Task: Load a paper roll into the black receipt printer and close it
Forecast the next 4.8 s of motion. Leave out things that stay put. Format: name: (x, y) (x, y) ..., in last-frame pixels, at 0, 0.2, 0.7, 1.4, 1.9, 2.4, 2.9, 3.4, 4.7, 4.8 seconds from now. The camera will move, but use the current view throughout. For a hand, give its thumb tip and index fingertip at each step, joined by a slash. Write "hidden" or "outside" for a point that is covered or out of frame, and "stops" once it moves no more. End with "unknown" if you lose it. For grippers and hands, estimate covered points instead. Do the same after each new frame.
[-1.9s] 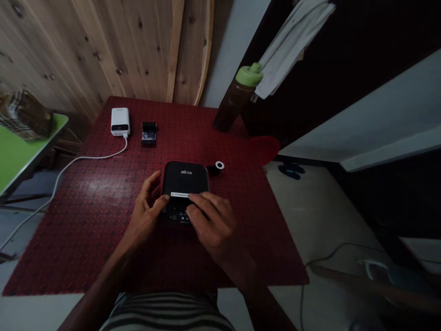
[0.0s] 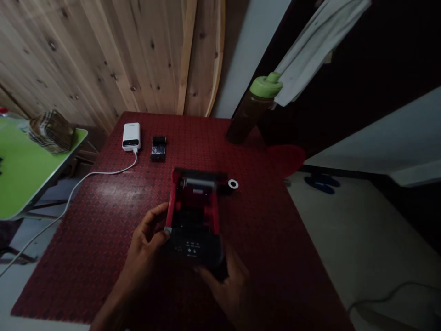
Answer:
black receipt printer: (195, 225) (195, 225) (191, 219) stops
black paper roll with white core: hidden hidden hidden (187, 217) (237, 228) stops
black paper roll with white core: (232, 186) (232, 186) (232, 186) (232, 186) (232, 186) (232, 186) (239, 185) (218, 213) (191, 210) hidden
right hand: (198, 260)/(210, 234) (207, 266)/(217, 232) (192, 212)/(180, 214) (198, 220)/(191, 215) (234, 232)/(232, 220) (265, 230)/(252, 218) (229, 187)/(234, 182) (212, 225)/(213, 208) (198, 220)/(179, 223) (199, 222)/(183, 230)

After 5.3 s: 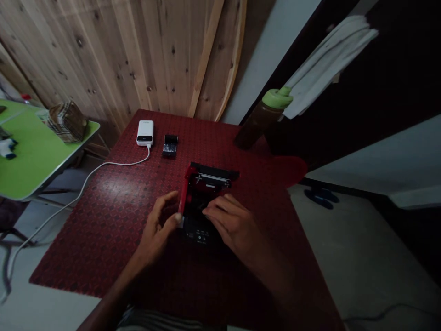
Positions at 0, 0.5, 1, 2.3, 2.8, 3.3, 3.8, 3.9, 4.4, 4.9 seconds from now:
black paper roll with white core: hidden hidden hidden hidden hidden hidden (221, 201) (260, 185) (238, 181) (236, 181)
left hand: (179, 211)/(179, 193) (195, 179)/(195, 177) (189, 206)/(183, 188) (185, 214)/(183, 198) (183, 215)/(181, 199) (183, 223)/(180, 200) (184, 222)/(180, 201) stops
right hand: (208, 210)/(199, 219) (213, 224)/(200, 224) (210, 230)/(202, 225) (212, 250)/(224, 232) (225, 247)/(232, 227) (199, 204)/(189, 202) (227, 206)/(224, 196) (250, 188)/(255, 179) (229, 185)/(231, 178) (239, 233)/(237, 217)

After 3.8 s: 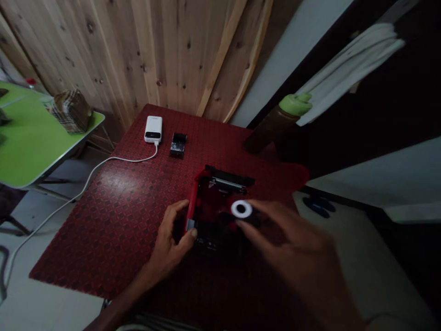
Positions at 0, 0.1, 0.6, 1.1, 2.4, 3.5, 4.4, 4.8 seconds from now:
black paper roll with white core: (250, 231) (250, 231) (250, 231) (249, 229) (203, 202) hidden hidden hidden
black paper roll with white core: (244, 211) (283, 196) (248, 187) stops
left hand: (194, 227)/(189, 203) (194, 226)/(188, 202) (192, 224)/(188, 202) (193, 224)/(188, 201) (193, 227)/(189, 202) (190, 199)/(187, 179) (198, 210)/(192, 189) (197, 210)/(190, 191)
right hand: (243, 215)/(240, 204) (267, 197)/(272, 187) (237, 190)/(240, 182) (245, 240)/(244, 223) (214, 208)/(202, 205) (217, 221)/(207, 225) (222, 237)/(214, 227) (223, 239)/(220, 237)

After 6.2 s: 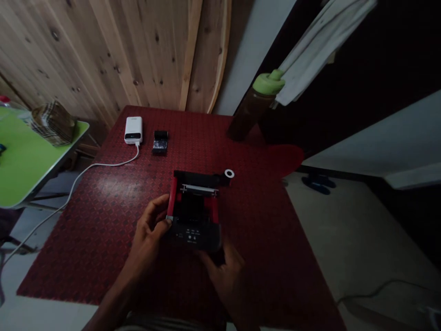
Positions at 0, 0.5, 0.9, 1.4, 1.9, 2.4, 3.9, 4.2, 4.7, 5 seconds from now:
black paper roll with white core: hidden hidden (187, 197) (248, 222) (229, 225) stops
black paper roll with white core: (227, 175) (227, 175) (227, 175) (227, 175) (227, 175) (231, 176) (190, 197) hidden hidden hidden
left hand: (174, 216)/(171, 197) (170, 218)/(170, 199) (170, 219)/(170, 200) (170, 217)/(169, 199) (172, 216)/(169, 197) (172, 216)/(170, 197) (170, 219)/(170, 199) (169, 218)/(170, 199) (168, 187)/(164, 165) (182, 172)/(177, 179)
right hand: (198, 246)/(207, 230) (197, 205)/(183, 201) (193, 204)/(183, 201) (245, 229)/(243, 216) (241, 242)/(232, 215) (218, 180)/(226, 174) (195, 201)/(184, 195) (195, 216)/(185, 222) (202, 211)/(190, 211) (200, 227)/(187, 225)

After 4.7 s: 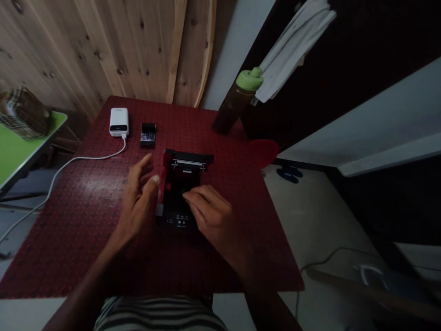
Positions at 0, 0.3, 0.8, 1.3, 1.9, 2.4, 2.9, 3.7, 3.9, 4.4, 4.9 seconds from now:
black paper roll with white core: hidden hidden hidden hidden hidden hidden hidden (175, 187) (183, 190) (219, 172) (217, 174)
left hand: (159, 175)/(153, 156) (172, 160)/(166, 169) (170, 195)/(164, 175) (163, 203)/(160, 184) stops
right hand: (191, 197)/(179, 198) (189, 212)/(177, 211) (192, 216)/(182, 212) (196, 229)/(212, 200) (189, 229)/(215, 202) (190, 231)/(217, 204) (195, 231)/(211, 209) (177, 192)/(171, 189) (187, 196)/(181, 190) (211, 174)/(215, 170) (224, 216)/(222, 202)

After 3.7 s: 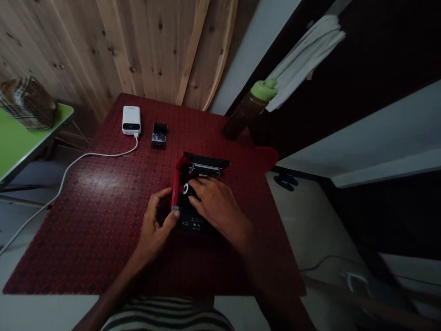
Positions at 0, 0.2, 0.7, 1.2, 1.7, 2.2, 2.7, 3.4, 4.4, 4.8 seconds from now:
black paper roll with white core: (227, 214) (227, 214) (227, 214) (227, 214) (252, 209) (192, 190) (191, 189) hidden hidden hidden
black paper roll with white core: (189, 189) (203, 194) (230, 177) stops
left hand: (178, 208)/(172, 191) (177, 207)/(172, 190) (179, 205)/(173, 189) (178, 205)/(173, 189) (179, 205)/(175, 189) (177, 208)/(173, 190) (177, 208)/(173, 189) (178, 197)/(172, 179) (183, 198)/(174, 177) (183, 200)/(175, 180)
right hand: (190, 194)/(185, 191) (205, 199)/(199, 193) (222, 178)/(226, 174) (234, 220)/(233, 207) (239, 213)/(239, 202) (197, 197)/(188, 195) (194, 194)/(184, 192) (201, 201)/(198, 208) (201, 218)/(196, 217) (203, 220)/(200, 211)

